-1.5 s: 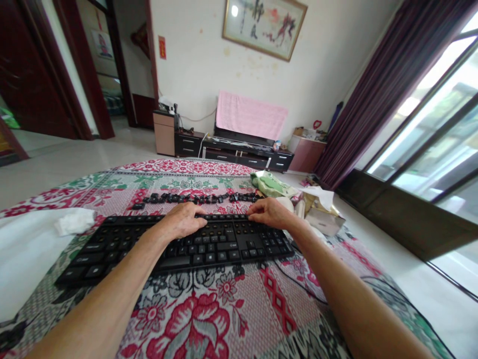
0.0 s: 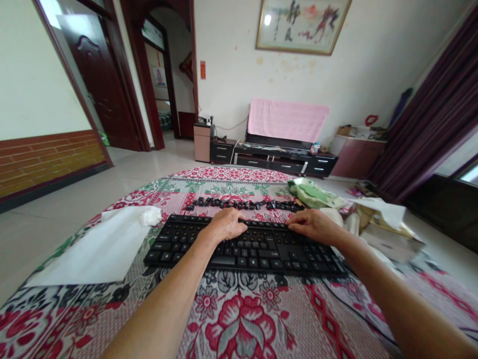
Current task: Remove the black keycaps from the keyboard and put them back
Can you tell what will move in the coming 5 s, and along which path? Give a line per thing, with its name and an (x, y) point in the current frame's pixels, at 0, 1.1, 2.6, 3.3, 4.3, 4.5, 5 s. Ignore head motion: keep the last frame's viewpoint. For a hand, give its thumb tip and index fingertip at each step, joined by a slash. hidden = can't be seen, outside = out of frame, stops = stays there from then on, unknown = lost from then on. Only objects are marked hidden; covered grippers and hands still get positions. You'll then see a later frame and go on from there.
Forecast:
left hand: (246, 227)/(246, 224) (245, 226)/(247, 220) (176, 203)/(179, 202) (199, 197)/(202, 196) (194, 194)/(196, 192) (187, 196)/(188, 194) unknown
right hand: (294, 226)/(289, 229) (292, 226)/(291, 228) (290, 226)/(288, 227) (240, 212)/(232, 210) stops

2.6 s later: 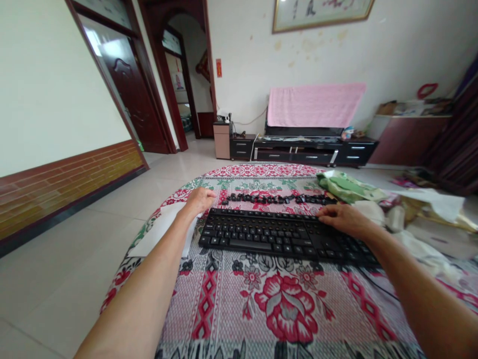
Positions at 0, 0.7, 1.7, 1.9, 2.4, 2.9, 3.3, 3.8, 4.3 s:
black keycap: hidden hidden hidden hidden hidden (236, 189) (241, 195) (233, 199) (229, 204)
left hand: (215, 199)/(216, 198) (232, 194)/(234, 192) (228, 191)/(228, 189) (222, 193)/(222, 192) unknown
right hand: (322, 219)/(320, 220) (272, 206)/(265, 205) (272, 208)/(266, 206) (272, 208)/(266, 207) (272, 209)/(266, 207) (271, 206)/(265, 204) (246, 201)/(244, 195) (238, 204)/(233, 197) (234, 206)/(226, 200)

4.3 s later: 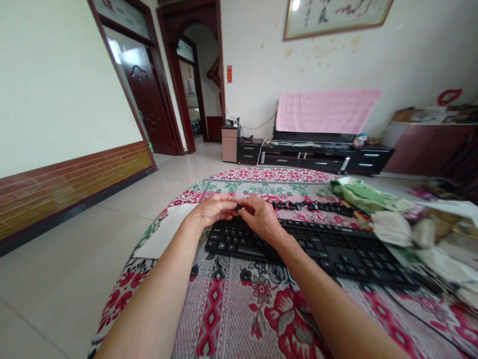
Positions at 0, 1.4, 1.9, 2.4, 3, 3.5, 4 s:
black keycap: (238, 207) (216, 217) (217, 218) (215, 220) (216, 219) hidden hidden
left hand: (237, 206)/(241, 203) (216, 220)/(214, 222) (218, 217)/(215, 221) (215, 221)/(215, 222) (216, 221)/(217, 221) (217, 221)/(222, 213) (218, 220)/(222, 213)
right hand: (244, 210)/(236, 203) (221, 219)/(221, 222) (222, 216)/(218, 217) (219, 219)/(217, 219) (219, 220)/(221, 223) (252, 193)/(252, 197) (249, 197)/(253, 203)

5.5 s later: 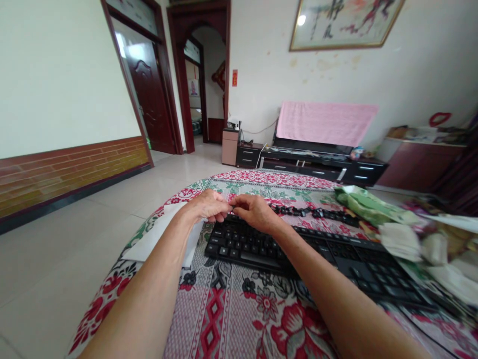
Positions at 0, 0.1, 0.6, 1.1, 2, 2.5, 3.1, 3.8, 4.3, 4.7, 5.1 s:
black keycap: (231, 206) (230, 209) (228, 210) (223, 216) (222, 217) (222, 217) (225, 220) hidden hidden hidden hidden
black keycap: hidden hidden hidden hidden hidden hidden hidden (253, 203) (253, 192) (244, 197) (236, 209)
left hand: (232, 210)/(229, 214) (230, 209)/(228, 215) (228, 209)/(226, 216) (221, 212)/(217, 216) (219, 217)/(217, 220) (219, 217)/(217, 220) (226, 223)/(218, 224) (227, 223)/(218, 224) (227, 223)/(219, 224) (234, 207)/(232, 208) (237, 208)/(237, 212)
right hand: (238, 211)/(231, 209) (237, 212)/(229, 207) (235, 213)/(229, 208) (234, 219)/(227, 216) (232, 223)/(228, 226) (229, 224)/(226, 225) (229, 224)/(225, 227) (257, 201)/(254, 202) (254, 191)/(254, 195) (249, 193)/(242, 195) (244, 212)/(233, 208)

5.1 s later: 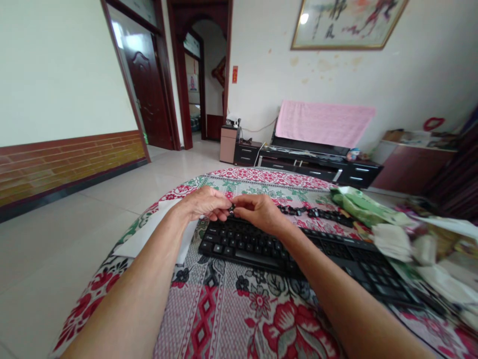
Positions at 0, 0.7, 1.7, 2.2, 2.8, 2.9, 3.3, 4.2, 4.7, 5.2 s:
black keycap: (232, 206) (228, 216) (228, 217) (228, 216) (228, 219) (227, 220) (228, 221) hidden hidden hidden
left hand: (233, 205)/(232, 210) (226, 216)/(221, 218) (229, 216)/(226, 218) (227, 215)/(224, 218) (228, 220)/(226, 220) stops
right hand: (240, 210)/(229, 205) (234, 222)/(233, 221) (233, 221)/(232, 221) (234, 222)/(232, 222) (235, 222)/(229, 223) (235, 221)/(229, 222) (235, 220)/(231, 225) (260, 209)/(260, 217) (273, 201)/(269, 200) (257, 197)/(257, 199)

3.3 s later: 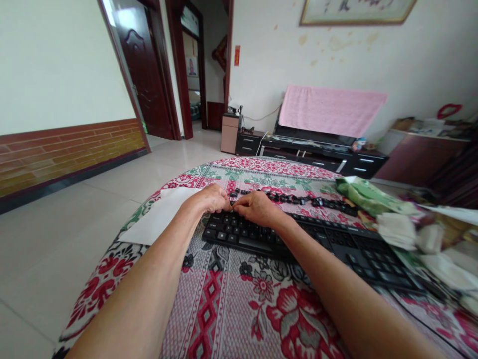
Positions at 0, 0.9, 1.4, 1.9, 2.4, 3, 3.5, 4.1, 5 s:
black keycap: hidden hidden hidden hidden hidden hidden (257, 190) (269, 173) (269, 191)
right hand: (239, 208)/(234, 213) (264, 197)/(263, 205) (277, 189)/(273, 189) (260, 185)/(260, 188) (257, 189)/(259, 188) (258, 186)/(259, 188) (260, 189)/(259, 189) (269, 173)/(268, 181) (273, 187)/(265, 187)

